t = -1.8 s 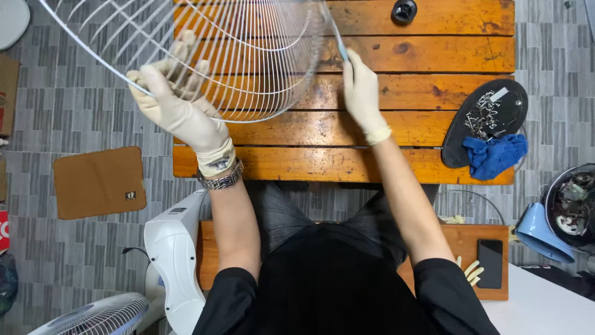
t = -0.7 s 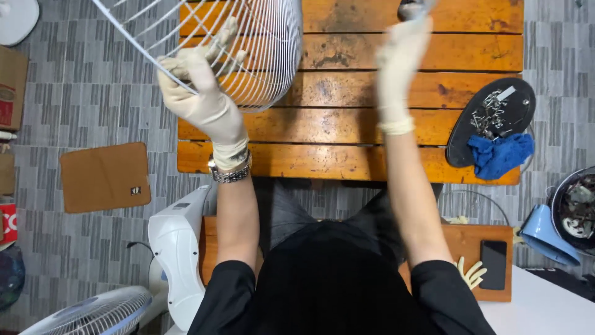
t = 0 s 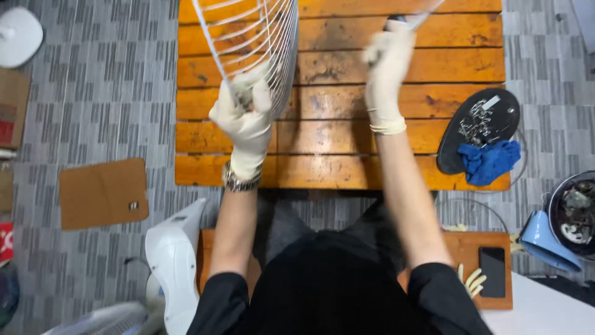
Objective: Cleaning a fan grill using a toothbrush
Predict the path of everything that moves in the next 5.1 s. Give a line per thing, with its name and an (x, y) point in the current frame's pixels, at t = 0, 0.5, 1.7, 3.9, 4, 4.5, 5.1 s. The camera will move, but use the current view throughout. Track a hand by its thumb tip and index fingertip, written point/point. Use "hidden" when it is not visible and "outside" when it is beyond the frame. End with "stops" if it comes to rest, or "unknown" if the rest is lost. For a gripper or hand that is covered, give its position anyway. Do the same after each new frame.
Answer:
white wire fan grill: (258, 33) (279, 37) (269, 51) hidden (292, 48) (283, 48) (274, 52)
light blue toothbrush: (416, 19) (326, 27) (375, 27) (336, 57) (336, 52) (346, 63) (338, 67)
left hand: (256, 81)/(257, 68) (280, 82)/(274, 82) (263, 81)/(265, 87) unknown
right hand: (375, 39)/(390, 39) (315, 51)/(317, 63) (366, 11)/(363, 25) (339, 74)/(343, 49) (339, 74)/(341, 49) (358, 85)/(347, 74) (349, 89)/(346, 104)

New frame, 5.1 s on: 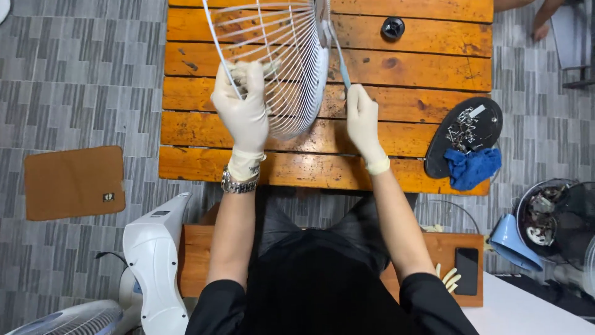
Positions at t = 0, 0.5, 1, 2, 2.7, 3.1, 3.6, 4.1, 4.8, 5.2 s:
white wire fan grill: (284, 47) (274, 50) (255, 57) (225, 60) (221, 60) (223, 65) (221, 66) (220, 70) stops
light blue toothbrush: (342, 67) (355, 68) (339, 85) (331, 68) (336, 64) (316, 63) (313, 68) (319, 64) (307, 98) (321, 93)
left hand: (254, 62)/(250, 80) (262, 81)/(249, 100) (240, 114)/(230, 128) (220, 139)/(216, 154) (213, 136)/(210, 151) (209, 142)/(208, 158) (206, 142)/(205, 159) (214, 140)/(212, 155) (205, 140)/(202, 156) (211, 143)/(208, 158)
right hand: (351, 89)/(347, 105) (361, 89)/(351, 98) (344, 100)/(339, 114) (335, 79)/(334, 83) (339, 81)/(340, 69) (330, 80)/(327, 64) (324, 88)/(321, 69) (323, 86)/(318, 71) (314, 113)/(308, 96) (319, 114)/(315, 98)

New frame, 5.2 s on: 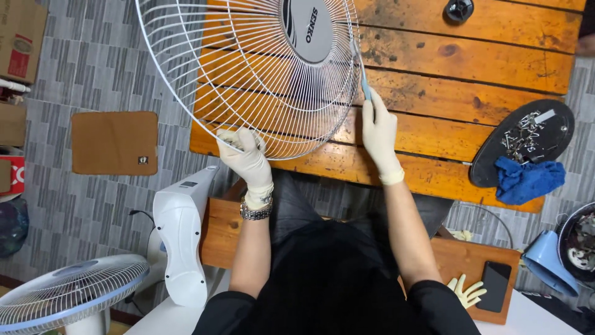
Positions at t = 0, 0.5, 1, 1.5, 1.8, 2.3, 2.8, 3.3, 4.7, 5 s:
white wire fan grill: (260, 51) (260, 52) (261, 54) (262, 53) (263, 51) (266, 51) (271, 48) (275, 49) (283, 52) (284, 52)
light blue toothbrush: (364, 82) (366, 92) (375, 26) (369, 22) (369, 22) (368, 19) (390, 14) (325, 42) (315, 113) (321, 113)
left hand: (242, 126)/(238, 141) (243, 128)/(238, 143) (246, 133)/(241, 148) (246, 131)/(242, 147) (248, 132)/(243, 147) (247, 129)/(240, 146) (247, 127)/(241, 142) (257, 130)/(250, 143) (266, 124)/(254, 136) (268, 123)/(257, 136)
right hand: (359, 105)/(357, 87) (369, 108)/(369, 96) (378, 48)/(372, 30) (373, 48)/(373, 17) (374, 43)/(372, 15) (378, 41)/(380, 10) (390, 37)/(394, 7) (345, 58)/(335, 33) (332, 127)/(324, 106) (334, 135)/(326, 114)

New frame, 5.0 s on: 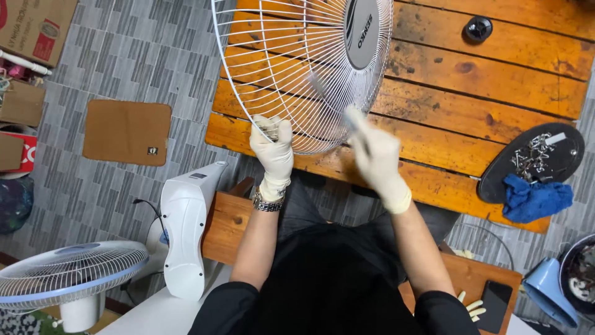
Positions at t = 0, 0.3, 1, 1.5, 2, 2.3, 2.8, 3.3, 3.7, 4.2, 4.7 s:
white wire fan grill: (311, 51) (315, 50) (311, 50) (303, 46) (300, 46) (304, 54) (332, 55) (354, 50) (362, 33) (365, 29) (359, 34)
light blue toothbrush: (342, 112) (361, 108) (361, 107) (378, 105) (383, 101) (387, 113) (367, 117) (393, 92) (414, 88) (394, 92) (408, 96)
left hand: (288, 118)/(276, 129) (293, 115)/(281, 123) (285, 113)/(274, 122) (278, 110)/(269, 123) (271, 111)/(265, 124) (274, 102)/(267, 116) (295, 63)/(289, 83) (312, 34)/(299, 59) (321, 17)/(307, 42) (327, 12)/(313, 41) (321, 14)/(306, 38)
right hand: (352, 134)/(347, 112) (358, 138)/(352, 116) (360, 134)/(356, 113) (370, 128)/(371, 105) (376, 125)/(375, 102) (384, 135)/(386, 115) (376, 136)/(379, 113) (394, 119)/(398, 95) (415, 113)/(420, 90) (402, 108)/(400, 91) (409, 110)/(404, 98)

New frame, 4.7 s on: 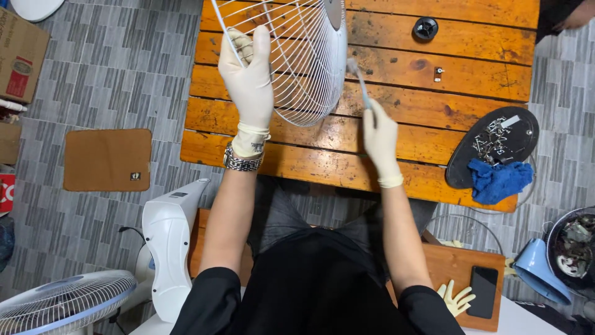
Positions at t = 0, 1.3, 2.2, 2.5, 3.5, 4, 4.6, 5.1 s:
white wire fan grill: (297, 42) (242, 38) (271, 50) (274, 51) (305, 54) (297, 68) (300, 77) (299, 78)
light blue toothbrush: (364, 96) (432, 160) (395, 79) (417, 74) (431, 68) (435, 68) (446, 70) (461, 71)
left hand: (258, 27)/(250, 50) (181, 83)/(187, 103) (230, 69)/(227, 84) (239, 72)/(233, 94) (305, 79)/(283, 99) (318, 139)/(301, 149) (319, 145)/(321, 147) (325, 151)/(328, 151)
right hand: (367, 108)/(362, 97) (435, 171)/(432, 155) (398, 87)/(402, 87) (421, 84)/(421, 71) (437, 78)/(434, 71) (440, 76)/(441, 72) (450, 79)/(452, 69) (464, 80)/(467, 69)

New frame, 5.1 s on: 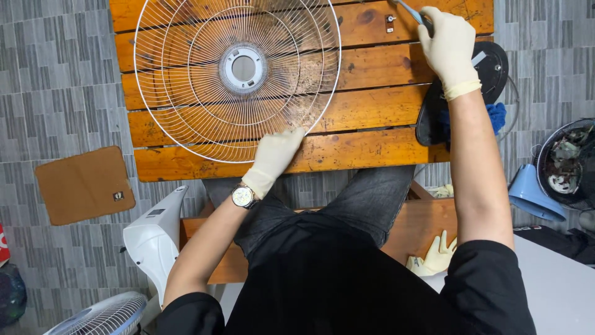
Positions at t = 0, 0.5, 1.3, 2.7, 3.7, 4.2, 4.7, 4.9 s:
white wire fan grill: (240, 65) (239, 62) (226, 69) (233, 63) stops
light blue toothbrush: (416, 16) outside (290, 66) (263, 13) (262, 43) (265, 47) (273, 20) (273, 9)
left hand: (289, 138)/(293, 138) (300, 141)/(292, 134) (256, 134)/(245, 114) (260, 64)/(233, 40) stops
right hand: (422, 26)/(422, 11) (432, 14)/(428, 5) (300, 78)/(295, 65) (285, 37)/(261, 19) (287, 49)/(262, 27) (297, 58)/(266, 37) (299, 43)/(273, 17) (287, 35)/(256, 13)

